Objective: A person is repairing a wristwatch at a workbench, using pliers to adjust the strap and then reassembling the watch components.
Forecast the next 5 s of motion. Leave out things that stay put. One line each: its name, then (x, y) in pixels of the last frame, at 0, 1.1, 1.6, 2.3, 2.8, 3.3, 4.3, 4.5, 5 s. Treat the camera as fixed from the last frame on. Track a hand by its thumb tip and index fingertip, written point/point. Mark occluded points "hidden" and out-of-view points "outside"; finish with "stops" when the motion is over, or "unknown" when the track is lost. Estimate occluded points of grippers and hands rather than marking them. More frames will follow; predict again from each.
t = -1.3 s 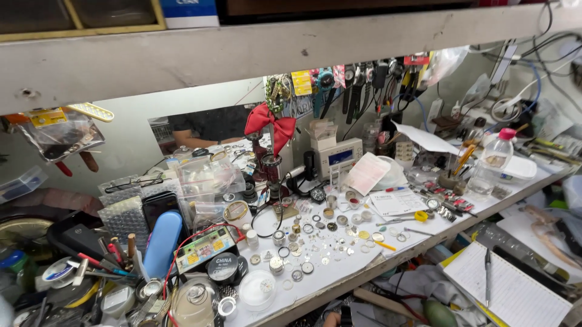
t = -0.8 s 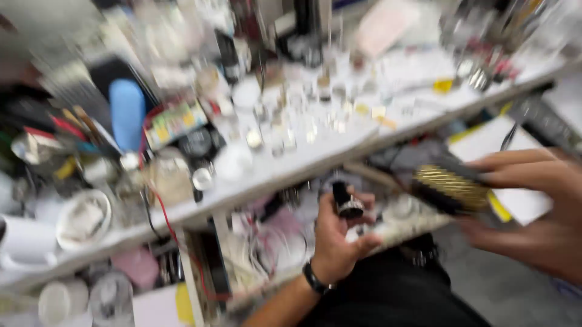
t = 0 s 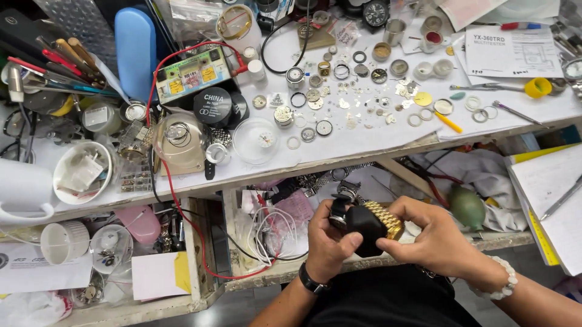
gold metal-band watch: (385, 221) (272, 43) (264, 52) hidden hidden hidden hidden hidden hidden
black watch cushion: (366, 229) (361, 221) (353, 217) (388, 205) (346, 210) (348, 202) (365, 190) (368, 191) (361, 200)
black-strap wristwatch with black dial: (341, 211) (334, 203) (325, 204) (316, 194) (326, 186) (335, 183) (361, 177) (363, 177) (356, 187)
left hand: (360, 233)/(349, 210) (346, 224)/(344, 204) (340, 222)/(335, 199) (321, 205)/(318, 199) (324, 198)/(323, 183) (332, 201)/(331, 182) (363, 194)/(355, 166) (367, 194)/(357, 169) (377, 207)/(362, 172)
right hand: (379, 242)/(392, 233) (283, 44)/(286, 44) (278, 54)/(270, 49) (391, 226)/(407, 175) (358, 213)/(350, 204) (352, 205)/(346, 194) (362, 195)/(366, 167) (363, 191)/(374, 168) (363, 205)/(374, 178)

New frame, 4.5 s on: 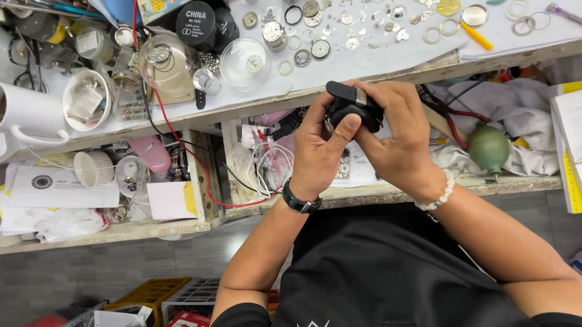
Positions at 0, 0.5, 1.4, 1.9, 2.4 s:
black watch cushion: (356, 115) (345, 124) (369, 91) (378, 99) (382, 128)
black-strap wristwatch with black dial: (351, 99) (340, 110) (368, 113) (385, 125) (396, 154)
left hand: (353, 118)/(347, 91) (354, 128)/(349, 92) (349, 88)/(359, 58) (362, 92)/(379, 71) (350, 74)/(391, 117)
right hand: (350, 115)/(361, 86) (349, 132)/(364, 100) (388, 88)/(386, 67) (367, 144)/(407, 96) (367, 170)/(424, 128)

